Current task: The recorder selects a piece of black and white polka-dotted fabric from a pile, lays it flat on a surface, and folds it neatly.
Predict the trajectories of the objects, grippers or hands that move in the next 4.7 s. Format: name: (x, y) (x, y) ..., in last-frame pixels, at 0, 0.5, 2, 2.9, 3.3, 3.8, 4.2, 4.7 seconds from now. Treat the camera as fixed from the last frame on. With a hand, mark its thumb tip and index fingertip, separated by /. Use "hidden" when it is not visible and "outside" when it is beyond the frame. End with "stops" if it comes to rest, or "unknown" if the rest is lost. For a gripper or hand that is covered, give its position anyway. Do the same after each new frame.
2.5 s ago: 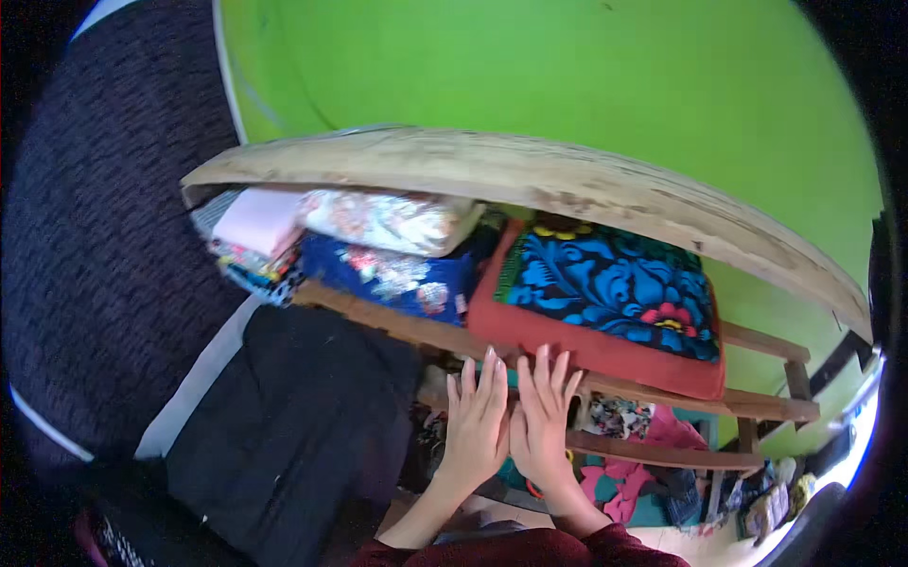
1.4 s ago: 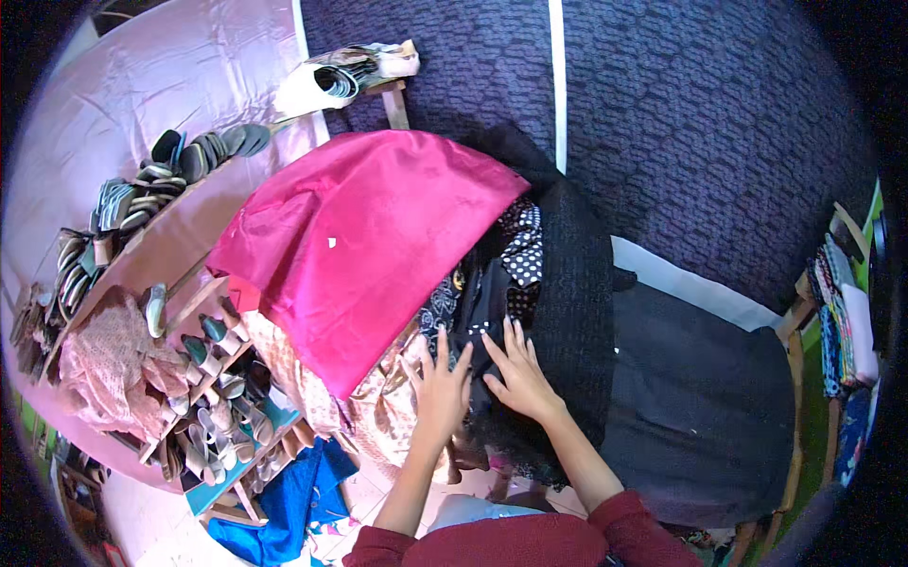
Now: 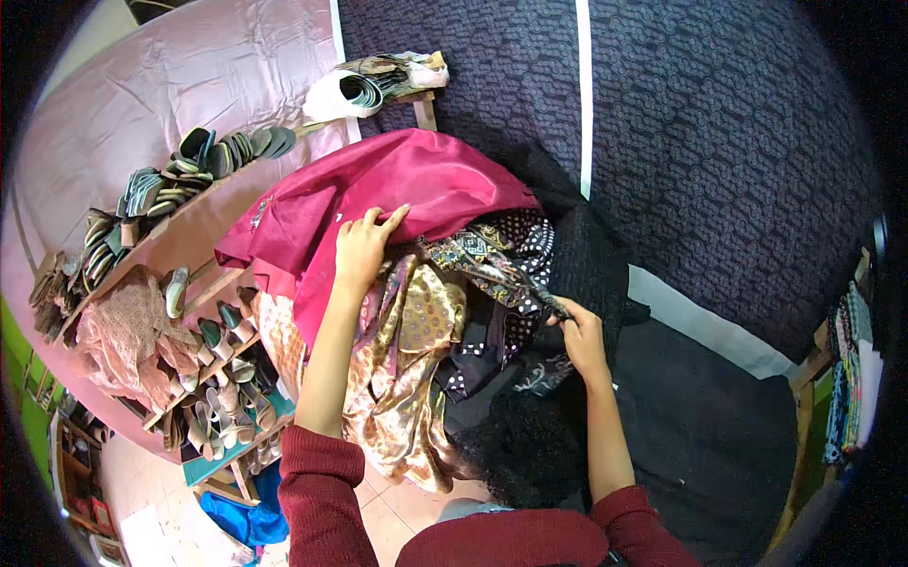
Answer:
ornate batik patterned fabric: (480, 265) (483, 305) (534, 279) (528, 292) (484, 220) (479, 240) (514, 269) (455, 290)
magenta satin fabric: (362, 206) (356, 206) (354, 218) (377, 220) (371, 199) (366, 198) (369, 197) (371, 207)
left hand: (377, 233)/(404, 204) (430, 234)/(392, 193) (394, 239)/(380, 198) (411, 256)/(416, 232) (396, 220)/(403, 186) (388, 203)/(391, 168) (398, 238)/(402, 174) (441, 269)/(400, 196)
right hand: (566, 322)/(548, 300) (444, 245)/(465, 210) (630, 344)/(627, 336) (500, 275)/(517, 272) (513, 263)/(533, 262) (514, 318)/(523, 295) (561, 379)/(556, 341) (463, 301)/(471, 306)

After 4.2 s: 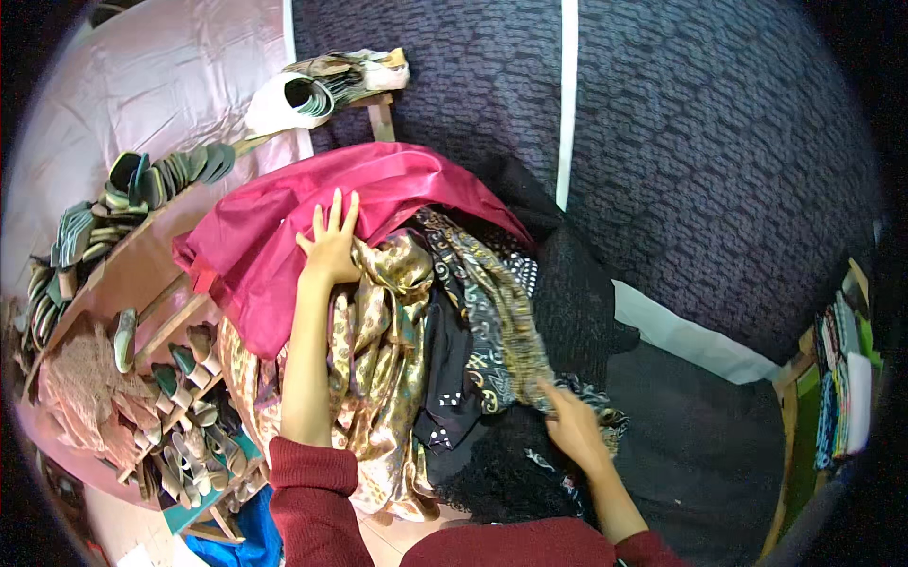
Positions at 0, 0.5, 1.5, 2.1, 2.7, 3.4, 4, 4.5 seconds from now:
black and white polka-dot fabric: (450, 369) (450, 369) (460, 327) (660, 323) (675, 439) (694, 447) (709, 455) (706, 456)
ornate batik patterned fabric: (504, 323) (422, 369) (454, 486) stops
magenta satin fabric: (319, 220) (323, 233) (309, 240) (308, 247) (310, 248) (320, 241) stops
black lace fabric: (575, 312) (575, 312) (575, 312) (575, 312) (575, 312) (597, 350) (523, 377) (543, 333)
left hand: (355, 270)/(357, 194) (408, 306)/(356, 224) (373, 264)/(354, 229) (404, 286)/(367, 238) (443, 291)/(391, 244) (588, 468)/(605, 421) (418, 416)/(444, 397) (450, 436)/(464, 408)
right hand: (551, 419)/(544, 380) (438, 347)/(446, 349) (446, 403)/(444, 379) (750, 345)/(764, 320) (722, 430)/(737, 412) (656, 498)/(664, 480) (633, 482)/(653, 456) (463, 425)/(470, 393)

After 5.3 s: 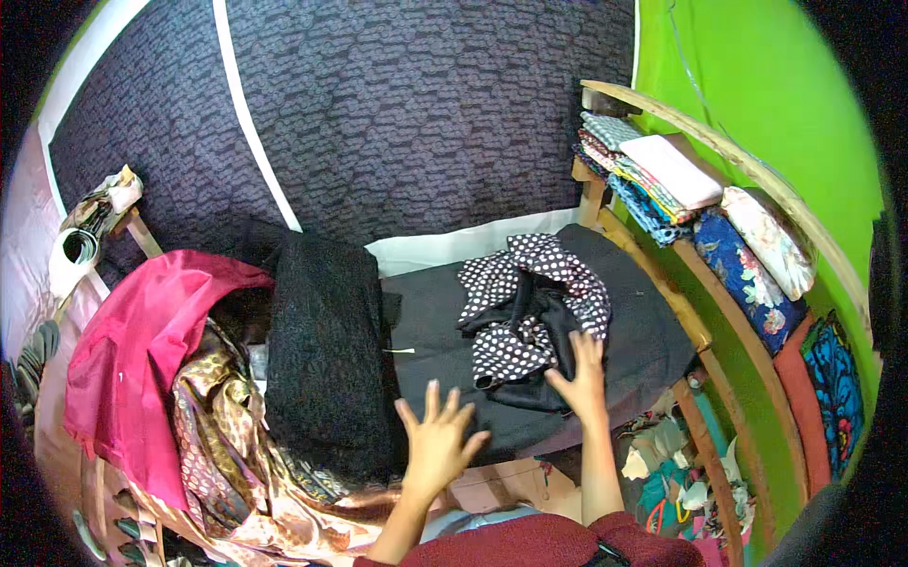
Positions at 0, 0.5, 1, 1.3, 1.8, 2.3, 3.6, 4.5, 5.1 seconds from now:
black and white polka-dot fabric: (532, 315) (536, 334) (552, 353) (544, 358) (546, 401) (564, 499) outside outside outside
left hand: (482, 430)/(465, 400) (464, 377)/(465, 372) (525, 469)/(494, 424) (504, 402)/(490, 397) (418, 494)/(417, 482) (418, 550)/(422, 544) outside outside/(246, 566) outside
right hand: (558, 371)/(574, 337) (603, 380)/(600, 360) (597, 367)/(604, 336) (607, 360)/(599, 362) (641, 426)/(635, 418) (657, 508)/(644, 507) (762, 490)/(745, 475) (634, 558)/(643, 542) outside

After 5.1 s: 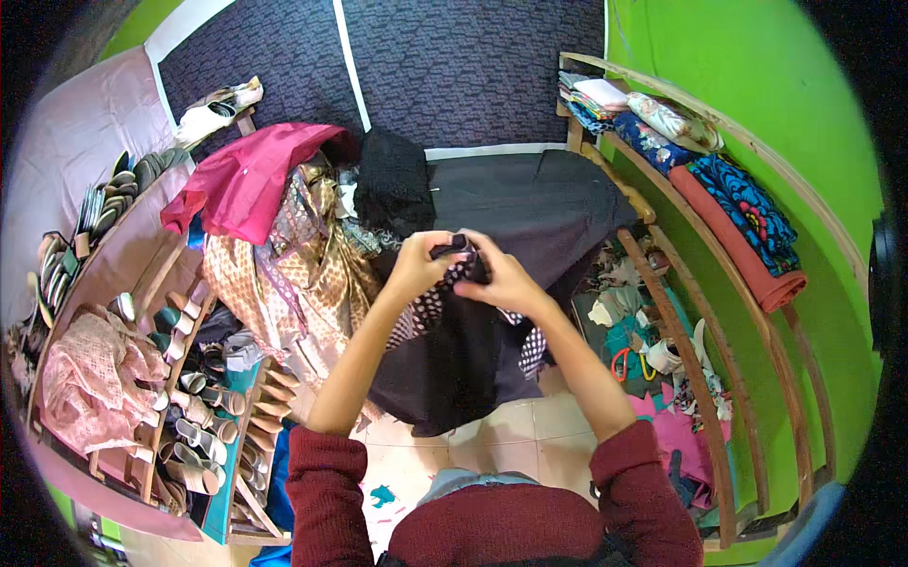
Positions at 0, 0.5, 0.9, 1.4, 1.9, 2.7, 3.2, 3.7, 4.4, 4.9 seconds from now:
black and white polka-dot fabric: (457, 340) (462, 337) (484, 361) (450, 361) (462, 370) (515, 365) (523, 344) (495, 345) (459, 368) (487, 389)
left hand: (454, 254)/(455, 246) (389, 250)/(392, 247) (336, 244)/(346, 236) (450, 285)/(460, 267) (443, 326)/(439, 314) (434, 357)/(426, 343) (416, 347)/(414, 342) (398, 293)/(411, 300) (332, 262)/(345, 260) (399, 324)/(403, 298)
right hand: (465, 286)/(471, 236) (543, 259)/(552, 263) (641, 239)/(639, 247) (469, 302)/(478, 281) (499, 300)/(472, 278) (635, 294)/(627, 268) (650, 270)/(648, 254) (624, 274)/(627, 267) (627, 307)/(625, 297) (612, 268)/(607, 260)

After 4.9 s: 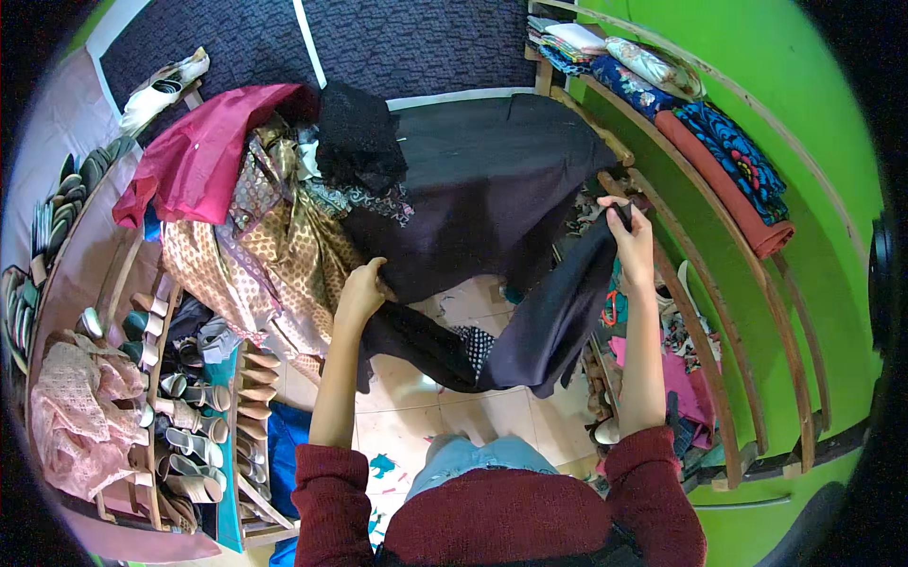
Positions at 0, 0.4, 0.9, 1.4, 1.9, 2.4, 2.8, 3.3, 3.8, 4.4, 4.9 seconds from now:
black and white polka-dot fabric: (490, 347) (497, 368) (471, 335) (477, 294) (466, 285) (455, 256) (446, 271) (458, 321) (457, 321) (460, 326) (444, 325)
left hand: (384, 287)/(384, 258) (395, 270)/(398, 248) (457, 236)/(482, 218) (409, 240)/(393, 205) (343, 257)/(343, 246) (257, 183)/(253, 159) (261, 204)/(256, 180) (333, 294)/(326, 267) (286, 280)/(285, 273) (266, 329)/(267, 319) (208, 295)/(203, 295)
right hand: (611, 213)/(605, 205) (649, 229)/(648, 223) (471, 297)/(488, 270) (549, 205)/(541, 191) (587, 202)/(573, 175) (643, 201)/(641, 180) (634, 197)/(631, 196) (609, 222)/(602, 209) (659, 236)/(653, 208) (668, 226)/(666, 202) (678, 268)/(677, 250)

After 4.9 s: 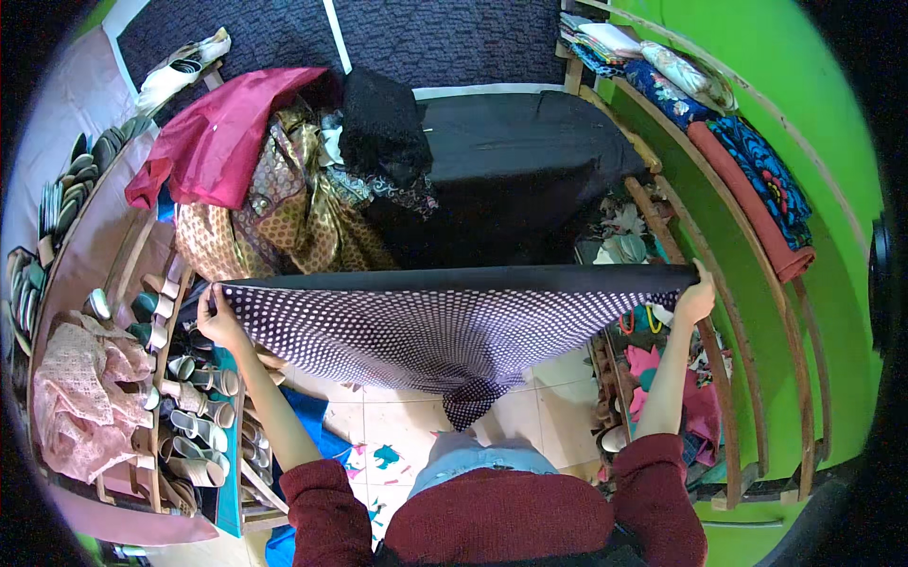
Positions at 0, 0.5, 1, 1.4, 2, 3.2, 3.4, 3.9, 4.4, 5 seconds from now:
black and white polka-dot fabric: (461, 329) (480, 368) (507, 384) (499, 385) (514, 370) (516, 369) (522, 364) (507, 356) (495, 365) (531, 350)
left hand: (215, 285)/(211, 285) (320, 294)/(321, 284) (492, 337)/(492, 318) (508, 337)/(506, 317) (510, 336)/(509, 324) (505, 384)/(500, 368) (518, 377)/(519, 359) (483, 357)/(493, 338) (486, 348)/(493, 330) (443, 341)/(443, 323)
right hand: (696, 281)/(696, 262) (617, 252)/(617, 228) (540, 350)/(535, 350) (507, 349)/(510, 316) (559, 329)/(562, 307) (574, 299)/(591, 292) (576, 296)/(594, 291) (562, 305)/(565, 286) (526, 342)/(518, 324) (658, 299)/(661, 281)

